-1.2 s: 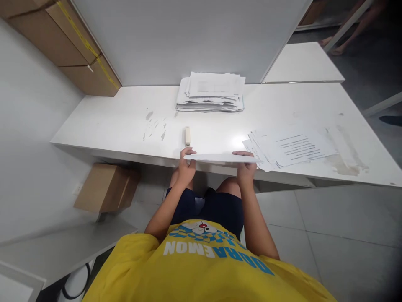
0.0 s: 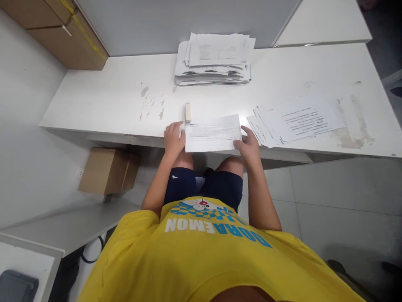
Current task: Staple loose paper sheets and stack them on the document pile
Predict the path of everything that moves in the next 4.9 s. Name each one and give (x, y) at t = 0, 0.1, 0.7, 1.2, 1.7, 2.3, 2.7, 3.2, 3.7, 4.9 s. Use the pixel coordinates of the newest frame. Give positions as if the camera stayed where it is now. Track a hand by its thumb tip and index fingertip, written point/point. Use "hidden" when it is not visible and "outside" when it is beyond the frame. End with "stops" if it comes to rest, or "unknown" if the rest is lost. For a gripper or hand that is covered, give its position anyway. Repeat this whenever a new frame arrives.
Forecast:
white sheets with fine print: (213, 134) (214, 132) (208, 125) (209, 123) (227, 49) (219, 47) stops
white sheets with bold text lines: (308, 120) (308, 120) (308, 120) (308, 120) (308, 120) (308, 120) (308, 120) (310, 120) (312, 119) (299, 107)
left hand: (186, 129)/(185, 124) (190, 125)/(189, 115) (194, 110)/(196, 106) (192, 111)/(195, 107) (200, 119)/(196, 108) (203, 116)/(198, 100) (202, 115)/(198, 102) (197, 116)/(197, 105) (198, 116)/(198, 104) (203, 118)/(198, 104)
right hand: (235, 142)/(239, 127) (235, 140)/(240, 125) (229, 132)/(233, 119) (232, 131)/(232, 123) (249, 64)/(250, 52) (237, 60)/(243, 53) (267, 139)/(282, 131) (274, 129)/(291, 123) (285, 127)/(308, 119) (287, 124)/(297, 110)

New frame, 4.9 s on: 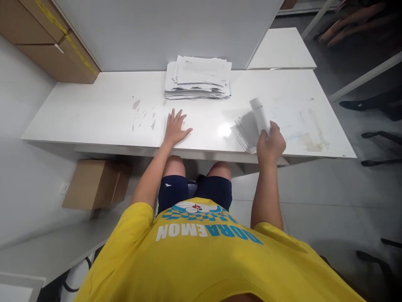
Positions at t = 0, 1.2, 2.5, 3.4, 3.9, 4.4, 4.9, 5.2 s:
white sheets with bold text lines: (271, 119) (194, 147) (206, 138) (206, 134) (215, 133) (230, 51) (200, 64) (203, 69)
left hand: (193, 129)/(188, 116) (171, 148)/(174, 153) (184, 134)/(181, 127) (177, 138)/(184, 129) (177, 127)/(182, 120) (184, 128)/(188, 123) stops
right hand: (263, 133)/(270, 122) (216, 152)/(216, 160) (225, 143)/(227, 153) (227, 141)/(228, 152) (238, 147)/(237, 150) (256, 70)/(247, 80) (218, 83)/(221, 80) (252, 125)/(262, 118)

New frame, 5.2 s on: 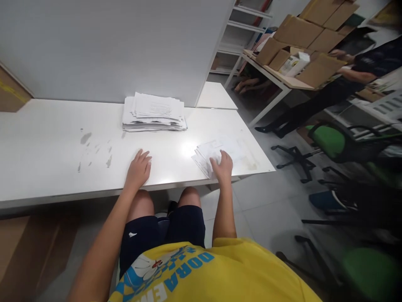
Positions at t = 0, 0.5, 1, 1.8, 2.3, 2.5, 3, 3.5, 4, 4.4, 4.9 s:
white form sheets with dark bar: hidden hidden hidden (180, 184) (167, 182) (164, 183) (180, 182) (171, 184) (174, 180) (172, 181) (173, 169)
white sheets with box diagram: (223, 154) (229, 152) (218, 160) (199, 176) (193, 177) (192, 177) (227, 158) (227, 163) stops
left hand: (149, 163)/(154, 158) (157, 164)/(158, 160) (158, 163)/(158, 159) (194, 206)/(193, 208) (176, 189)/(176, 195) (172, 188)/(171, 187) (161, 191)/(163, 191) (150, 185)/(152, 187) (152, 185)/(155, 187) (154, 184)/(156, 186) (149, 177)/(142, 168)
right hand: (211, 158)/(217, 151) (223, 167)/(229, 162) unknown

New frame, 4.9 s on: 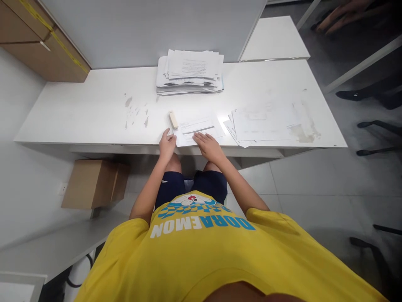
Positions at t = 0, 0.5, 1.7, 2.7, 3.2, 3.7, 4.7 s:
white form sheets with dark bar: (198, 130) (197, 130) (195, 130) (196, 130) (197, 133) (255, 50) (191, 63)
left hand: (175, 135)/(169, 127) (176, 137)/(169, 125) (176, 132)/(171, 124) (183, 117)/(184, 114) (176, 112)/(180, 115) (172, 110)/(179, 116) (179, 111)/(181, 116)
right hand: (201, 144)/(192, 137) (198, 147)/(184, 141) (201, 143)/(193, 140) (195, 146)/(193, 136) (201, 145)/(194, 139) (236, 92)/(236, 79) (217, 120)/(222, 108)

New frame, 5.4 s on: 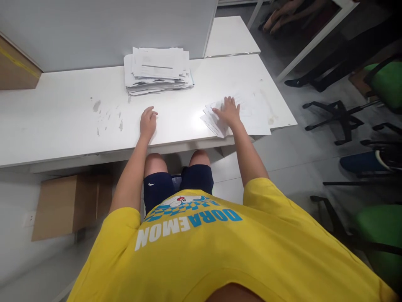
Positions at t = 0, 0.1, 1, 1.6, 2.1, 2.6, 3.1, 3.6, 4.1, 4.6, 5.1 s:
white sheets with box diagram: (246, 115) (250, 114) (209, 117) (180, 119) (167, 117) (163, 108) (168, 119) (183, 122) (231, 113) stops
white sheets with printed table: hidden hidden hidden hidden hidden (184, 126) (180, 134) (175, 144) (174, 148) (173, 144) (173, 140)
left hand: (156, 115)/(158, 118) (155, 115)/(158, 117) (154, 116)/(158, 118) (158, 115)/(159, 116) (158, 113)/(156, 110) (141, 110)/(145, 113) (143, 111)/(148, 113) (148, 116)/(149, 127) (149, 136)/(150, 143) (148, 135)/(150, 132) (154, 132)/(154, 123)

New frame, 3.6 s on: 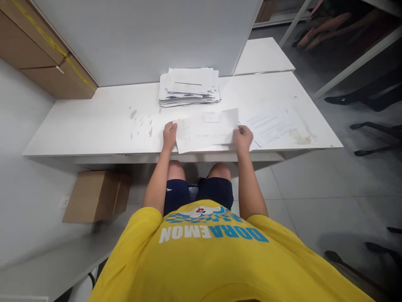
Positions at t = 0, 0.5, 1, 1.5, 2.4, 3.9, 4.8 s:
white sheets with box diagram: (208, 130) (260, 125) (260, 125) (260, 125) (260, 125) (250, 126) (196, 148)
white sheets with printed table: (198, 150) (195, 155) (195, 150) (195, 146) (205, 135) (192, 78) (192, 78)
left hand: (176, 122)/(175, 132) (174, 140)/(174, 147) (173, 140)/(175, 137) (179, 137)/(180, 129) (177, 137)/(175, 125) (183, 135)/(179, 121) (175, 131)/(180, 127)
right hand: (237, 128)/(236, 127) (224, 143)/(227, 132) (193, 163)/(193, 147) (192, 157)/(193, 143) (221, 147)/(214, 133) (232, 131)/(245, 118) (203, 163)/(194, 150)

